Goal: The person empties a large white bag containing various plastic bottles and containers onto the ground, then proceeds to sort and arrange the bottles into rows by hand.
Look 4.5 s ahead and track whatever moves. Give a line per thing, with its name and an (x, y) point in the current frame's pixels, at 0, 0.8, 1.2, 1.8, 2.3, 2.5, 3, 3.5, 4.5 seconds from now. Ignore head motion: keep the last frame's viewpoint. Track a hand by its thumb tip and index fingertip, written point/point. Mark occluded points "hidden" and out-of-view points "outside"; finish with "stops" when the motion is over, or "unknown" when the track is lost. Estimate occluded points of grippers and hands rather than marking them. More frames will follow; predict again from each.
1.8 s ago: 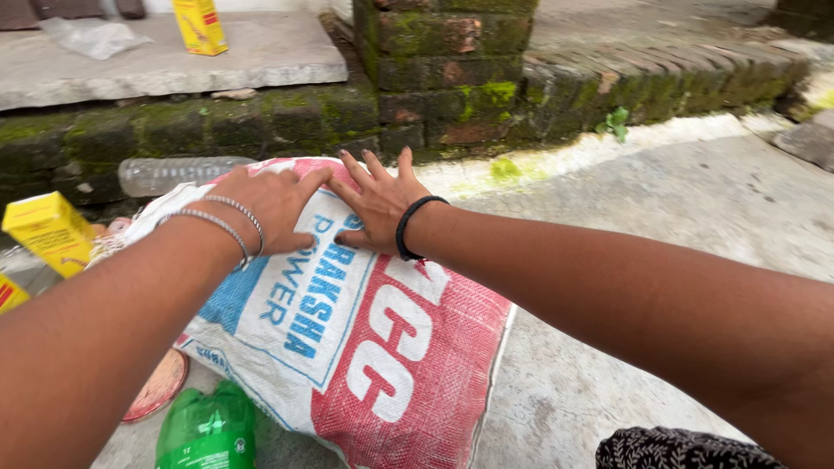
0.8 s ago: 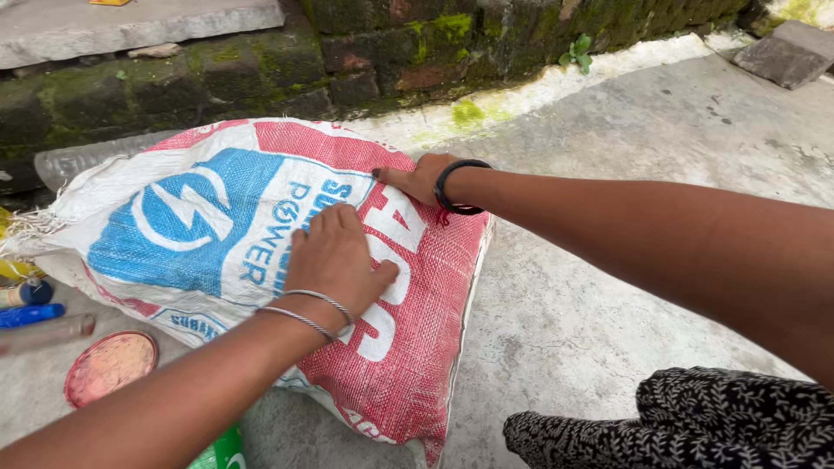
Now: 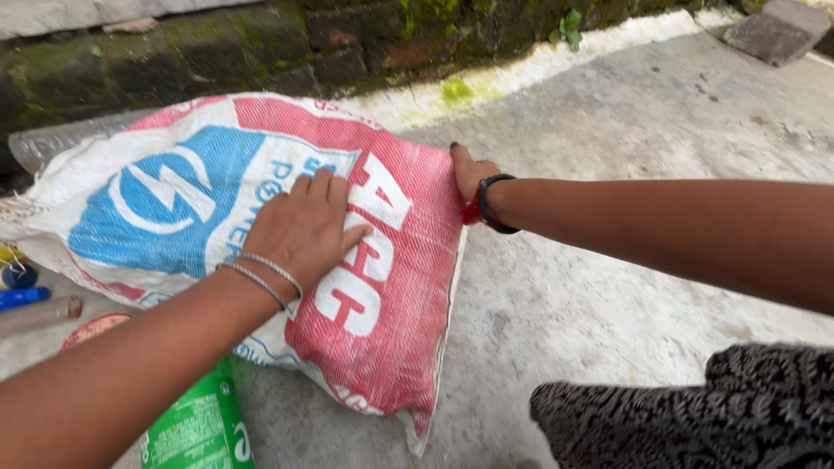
white woven sack with red and blue print: (267, 241) (271, 181) (176, 120) (119, 71) (20, 2) outside (184, 19) outside outside
left hand: (365, 233)/(336, 194) (275, 129)/(245, 125) (253, 48)/outside outside outside unknown
right hand: (456, 143)/(466, 179) (393, 29)/(410, 78) outside outside/(271, 31) outside outside outside outside outside

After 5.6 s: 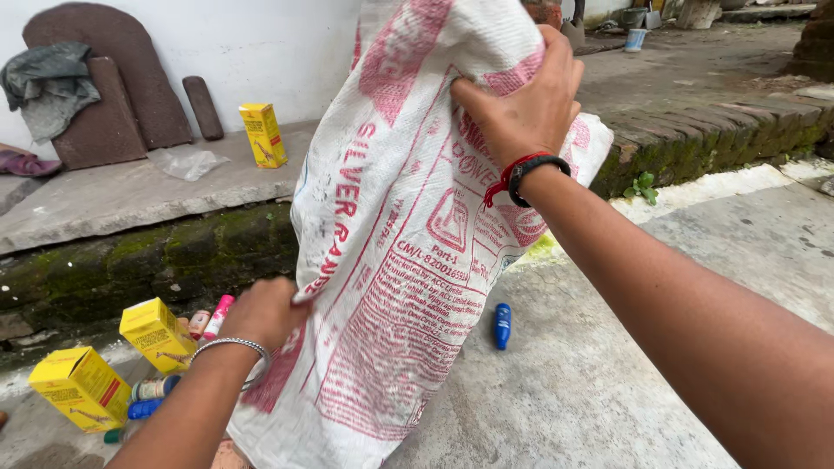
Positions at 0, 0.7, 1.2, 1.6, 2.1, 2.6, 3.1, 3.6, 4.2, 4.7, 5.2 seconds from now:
white woven sack with red and blue print: (410, 234) (451, 178) (449, 174) (454, 210) (478, 221) (455, 210) (443, 218) (422, 246) (375, 174) (384, 192) (416, 207)
left hand: (310, 314)/(293, 304) (332, 234)/(328, 222) (336, 226)/(308, 206) (408, 220)/(323, 153) (486, 266)/(406, 198) (414, 179)/(369, 161) (318, 88)/(311, 90) (330, 135)/(334, 173) outside (321, 194)/(281, 206) (336, 259)/(323, 237)
right hand: (464, 89)/(542, 29) (562, 20)/outside outside (470, 123)/(519, 5) (507, 118)/(567, 45) (502, 66)/outside (454, 119)/(492, 14) (527, 170)/(540, 198) outside outside outside

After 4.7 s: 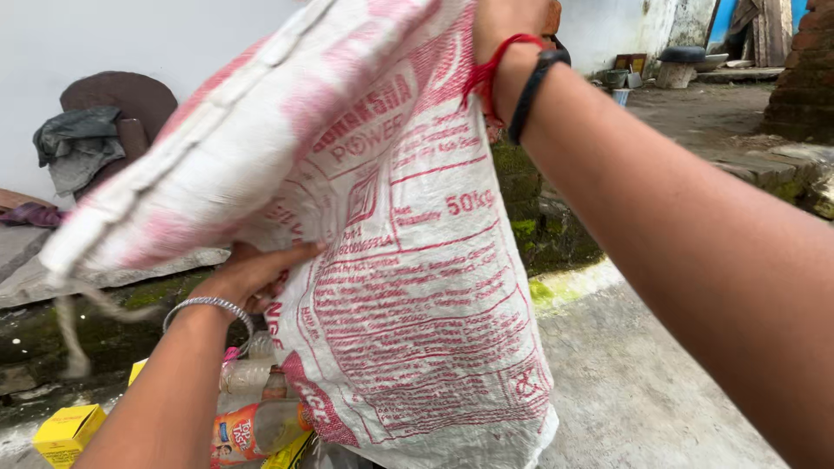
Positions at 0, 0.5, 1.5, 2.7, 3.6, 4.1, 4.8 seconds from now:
white woven sack with red and blue print: (384, 241) (415, 255) (270, 156) (581, 350) stops
left hand: (320, 251)/(281, 261) (333, 316)/(321, 292) (170, 52)/outside (513, 448)/(481, 360) outside outside outside
right hand: outside/(477, 6) outside/(490, 9) (521, 115)/(519, 125) outside outside outside outside

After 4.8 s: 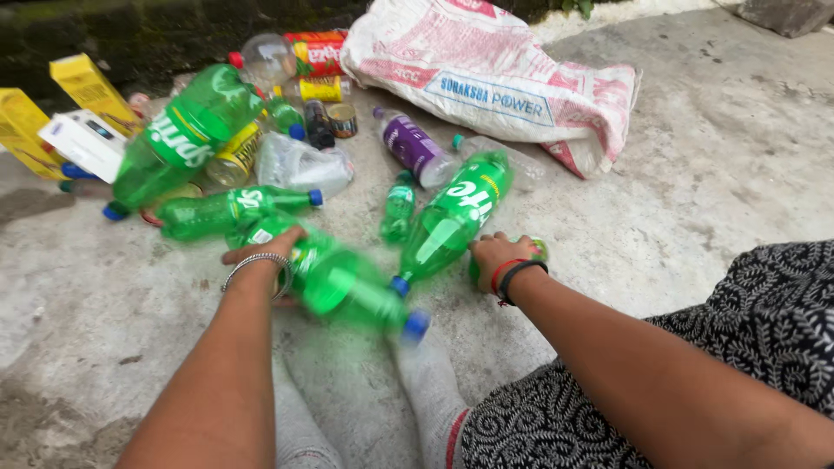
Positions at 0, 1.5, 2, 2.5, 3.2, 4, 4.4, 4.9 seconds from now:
white woven sack with red and blue print: (489, 78) (489, 78) (489, 78) (489, 78) (521, 80) (810, 158) outside outside
green Sprite bottle with blue cap: (326, 276) (373, 113) stops
slim green Sprite bottle: (235, 211) (235, 211) (325, 201) (368, 78) hidden hidden hidden hidden
green printed cup with lid: (511, 261) (361, 133) (376, 138) hidden hidden hidden hidden hidden
left hand: (304, 231)/(229, 266) (322, 241)/(302, 230) (333, 260)/(313, 252) (370, 157)/(375, 144) (461, 122)/(462, 110) (660, 109)/(642, 84) (822, 376)/outside (791, 278)/outside
right hand: (486, 281)/(472, 249) (370, 176)/(397, 165) (353, 216)/(344, 195) (428, 114)/(427, 82) (552, 132)/(560, 116) outside outside outside

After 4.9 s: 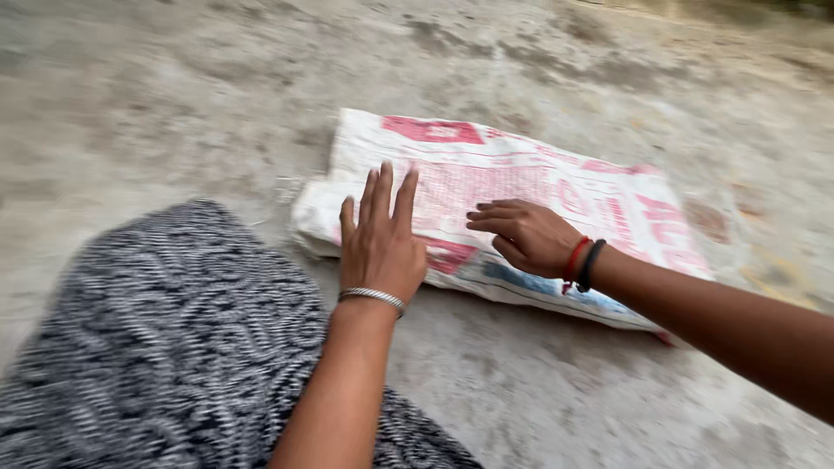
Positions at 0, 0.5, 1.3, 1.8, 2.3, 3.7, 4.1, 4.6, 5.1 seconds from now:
white woven sack with red and blue print: (502, 215) (425, 234) stops
small blue bottle: outside outside outside outside outside (14, 290) stops
left hand: (414, 238)/(409, 171) outside outside outside outside outside outside outside outside
right hand: (497, 240)/(474, 224) outside outside outside (3, 210)/(56, 160) outside outside outside outside

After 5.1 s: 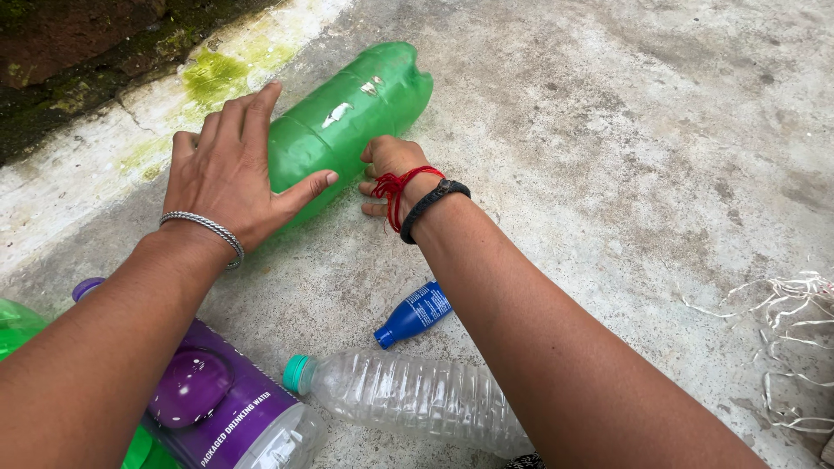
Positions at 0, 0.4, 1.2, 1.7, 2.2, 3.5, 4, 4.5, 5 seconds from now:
large green bottle without label: (336, 130) (334, 135) (295, 287) (295, 287) (350, 182) (364, 175) (418, 234) (427, 280) (411, 220)
green Sprite bottle with blue cap: (18, 332) (18, 332) (18, 332) outside outside (327, 163) stops
water bottle with purple label: (215, 397) (215, 397) (215, 397) (215, 397) (215, 397) (215, 397) (215, 397) outside outside
left hand: (331, 182)/(270, 84) (333, 198)/(267, 90) outside (92, 462)/outside (97, 171)/outside (189, 214)/(114, 171) outside outside outside
right hand: (366, 150)/(367, 151) (366, 152)/(372, 149) (300, 273)/(329, 223) (334, 276)/(351, 263) (394, 176)/(472, 165) (418, 147)/(437, 150) (231, 412)/(229, 332) (361, 309)/(393, 236) (398, 265)/(461, 212)

